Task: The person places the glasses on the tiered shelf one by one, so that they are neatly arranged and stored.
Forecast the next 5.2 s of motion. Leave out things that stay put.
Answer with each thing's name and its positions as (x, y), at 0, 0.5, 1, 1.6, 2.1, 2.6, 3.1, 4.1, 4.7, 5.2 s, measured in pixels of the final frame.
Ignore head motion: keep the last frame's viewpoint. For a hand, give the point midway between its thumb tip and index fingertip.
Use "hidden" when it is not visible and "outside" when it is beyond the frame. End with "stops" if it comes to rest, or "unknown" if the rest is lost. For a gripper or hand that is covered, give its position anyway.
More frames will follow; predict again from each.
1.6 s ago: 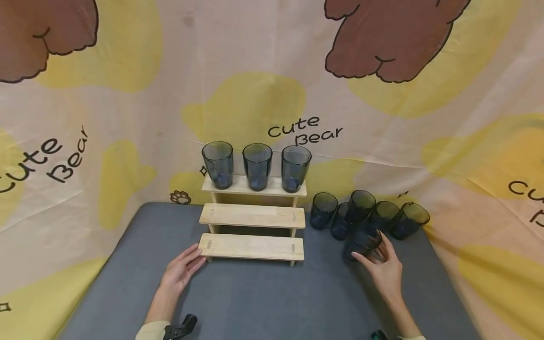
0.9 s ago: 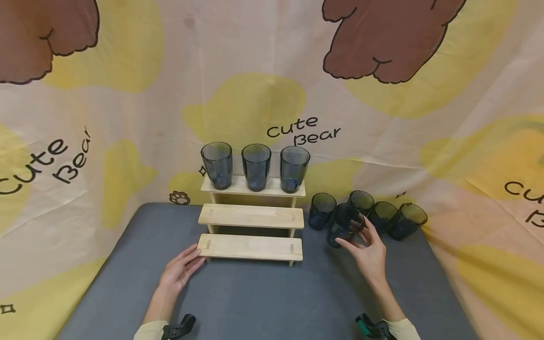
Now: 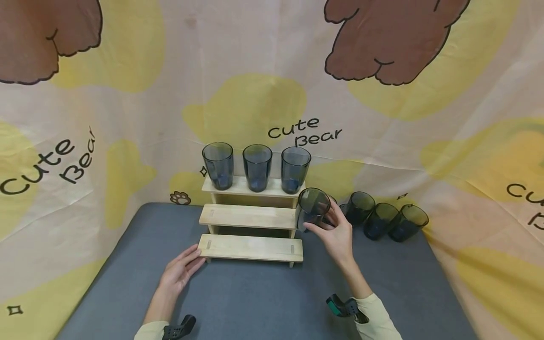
dark blue-gray glass: (312, 210) (290, 208) (262, 207) (229, 203) (214, 202) stops
right hand: (312, 211) (289, 208) (263, 206) (229, 201) (215, 198) (219, 196) (237, 195) (319, 197) (372, 200) (419, 208)

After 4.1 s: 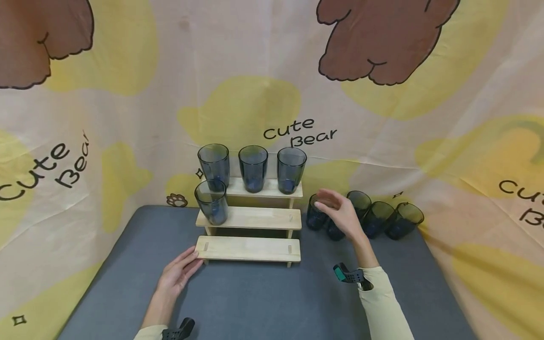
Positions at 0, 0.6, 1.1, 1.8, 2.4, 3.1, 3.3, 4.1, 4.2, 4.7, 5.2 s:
dark blue-gray glass: (405, 220) (405, 220) (405, 220) (404, 220) (404, 235) (383, 249) (376, 251) (360, 249) (357, 248) (342, 247) (331, 239)
right hand: (315, 197) (367, 200) (414, 206) (409, 216) (411, 231) (387, 247) (379, 248) (362, 246) (359, 246) (343, 244) (332, 236)

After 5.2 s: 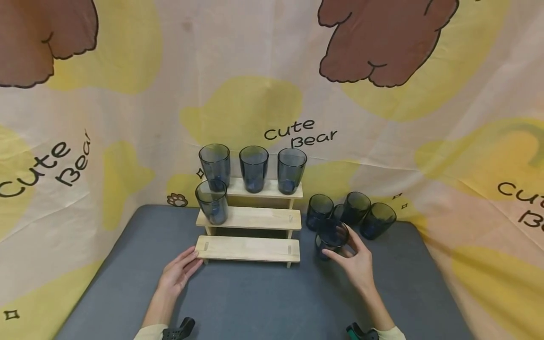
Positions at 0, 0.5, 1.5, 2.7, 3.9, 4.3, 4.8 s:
dark blue-gray glass: (331, 239) (316, 225) (270, 206) (251, 204) stops
right hand: (331, 236) (316, 222) (270, 203) (251, 197) (339, 200) (363, 207) (386, 213)

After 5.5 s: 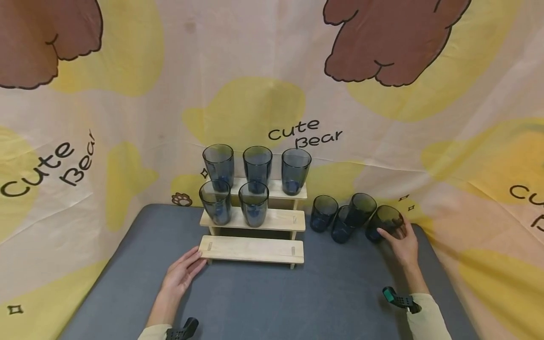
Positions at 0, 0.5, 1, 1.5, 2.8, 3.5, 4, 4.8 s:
dark blue-gray glass: (384, 223) (384, 237) (381, 243) (375, 241) (327, 219) (302, 209) (293, 206) (294, 206)
right hand: (389, 222) (390, 236) (387, 242) (379, 239) (332, 216) (305, 205) (297, 201) (324, 203)

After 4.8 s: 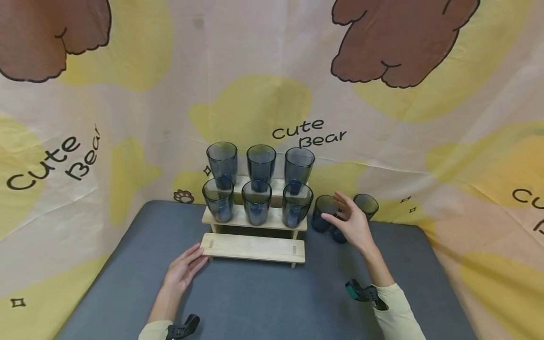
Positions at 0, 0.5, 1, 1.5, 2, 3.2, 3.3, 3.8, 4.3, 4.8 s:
dark blue-gray glass: (341, 231) (341, 231) (341, 231) (347, 225) (348, 229) (341, 240) (336, 239) (307, 241) (274, 242) (242, 237)
right hand: (327, 202) (353, 212) (356, 224) (349, 224) (348, 229) (340, 239) (335, 239) (306, 242) (272, 242) (239, 237)

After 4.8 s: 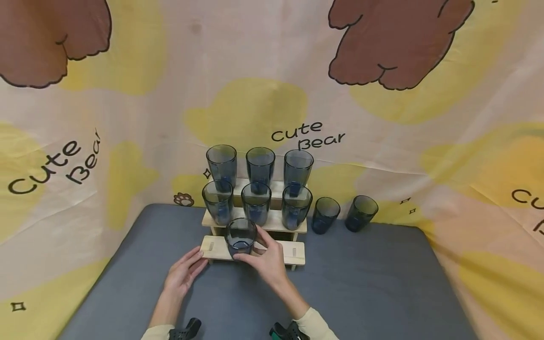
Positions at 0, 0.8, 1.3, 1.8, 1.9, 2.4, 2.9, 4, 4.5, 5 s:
dark blue-gray glass: (241, 239) (214, 239) stops
dark blue-gray glass: (325, 215) (325, 215) (325, 215) (325, 215) (325, 215) (325, 215) (325, 215) (326, 220) (327, 234) (329, 234)
right hand: (238, 239) (214, 235) (215, 235) (241, 240) (252, 239) (319, 231) (333, 220) (328, 217) (329, 231) (331, 233)

